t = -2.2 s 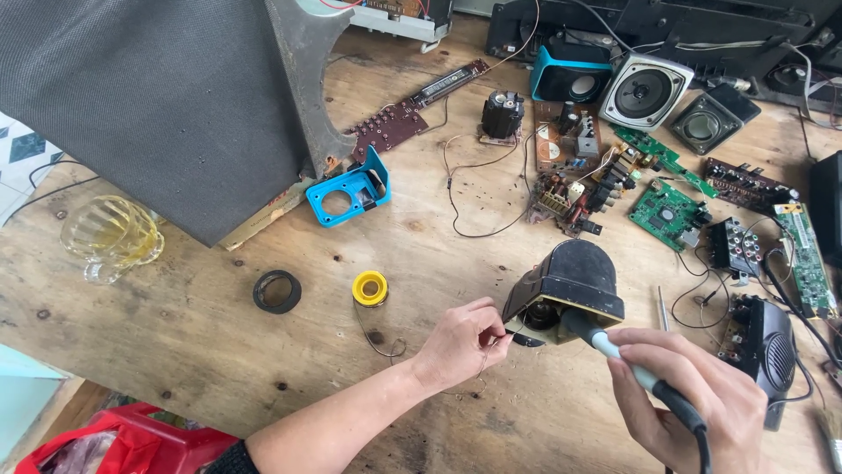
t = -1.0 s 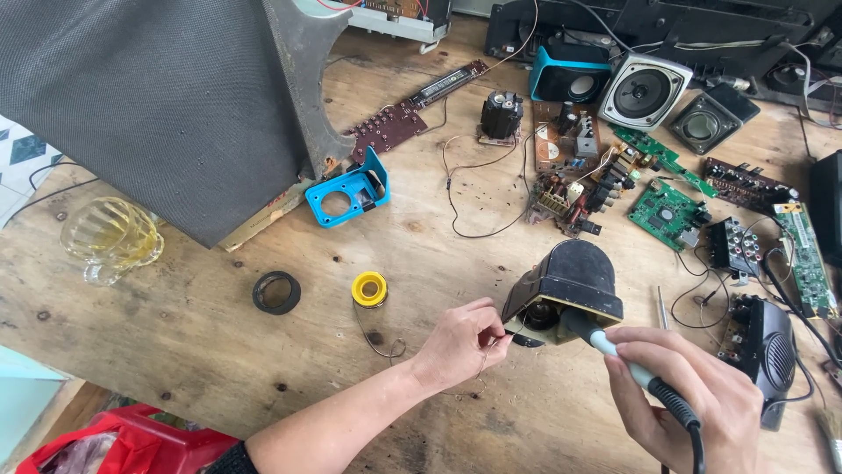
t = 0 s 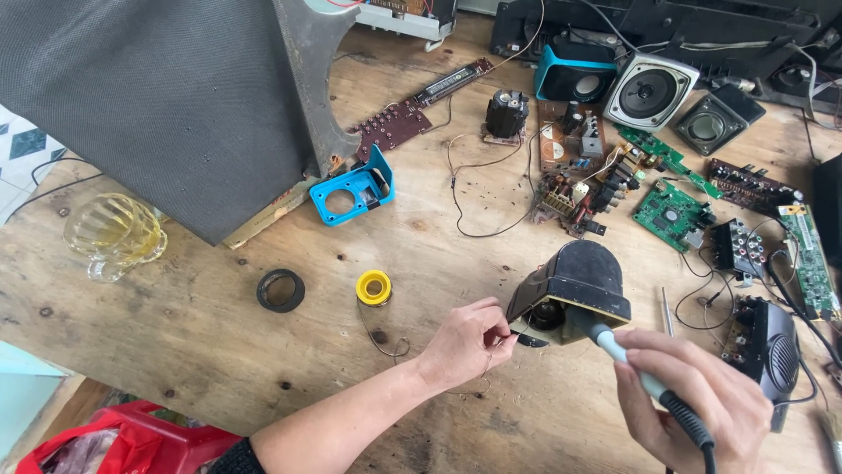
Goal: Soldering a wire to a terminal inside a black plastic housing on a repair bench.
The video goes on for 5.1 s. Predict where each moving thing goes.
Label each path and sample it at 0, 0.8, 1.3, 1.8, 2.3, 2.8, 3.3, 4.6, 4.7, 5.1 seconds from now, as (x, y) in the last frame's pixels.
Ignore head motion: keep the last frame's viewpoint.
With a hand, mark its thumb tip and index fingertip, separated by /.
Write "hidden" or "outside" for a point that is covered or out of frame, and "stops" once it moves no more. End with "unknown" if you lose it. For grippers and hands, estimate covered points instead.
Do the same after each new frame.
soldering iron with pale blue and grey handle: (617, 349) (605, 373) (604, 370) (603, 369) (602, 369) (606, 369) (600, 371) stops
thin solder wire: (489, 349) (491, 350) (492, 350) (491, 351) (491, 350) (495, 353) (482, 350) (523, 320) stops
left hand: (512, 336)/(499, 341) (512, 335)/(497, 340) (513, 336)/(498, 340) (511, 335)/(497, 340) (504, 332)/(496, 337) (503, 331)/(495, 336) (506, 328)/(496, 332) (505, 333)/(505, 353) (504, 335)/(504, 353) (499, 336)/(499, 358)
right hand: (617, 358)/(625, 358) (619, 413)/(633, 414) (617, 412)/(627, 408) (619, 408)/(630, 404) (623, 409)/(631, 407) (625, 410)/(633, 412) (616, 409)/(625, 406) (622, 421)/(629, 420) stops

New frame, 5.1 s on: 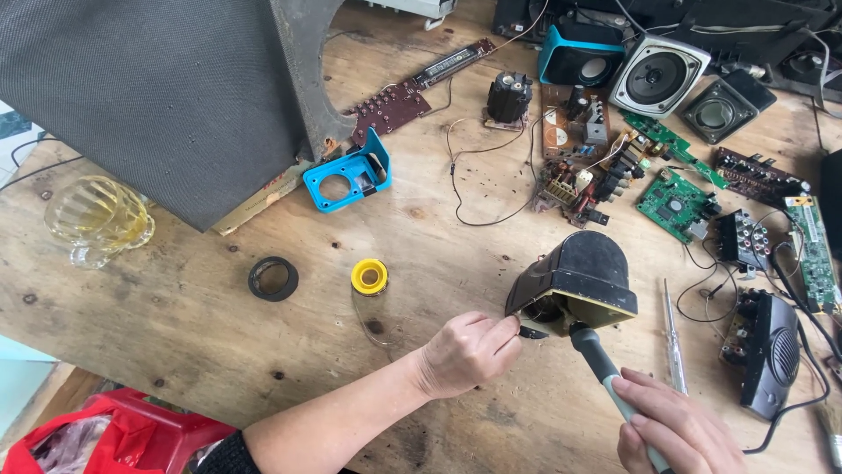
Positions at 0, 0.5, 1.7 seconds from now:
thin solder wire: (521, 312) (520, 312) (491, 333)
left hand: (499, 328)/(499, 351) (497, 329)/(498, 352) (504, 320)/(495, 326)

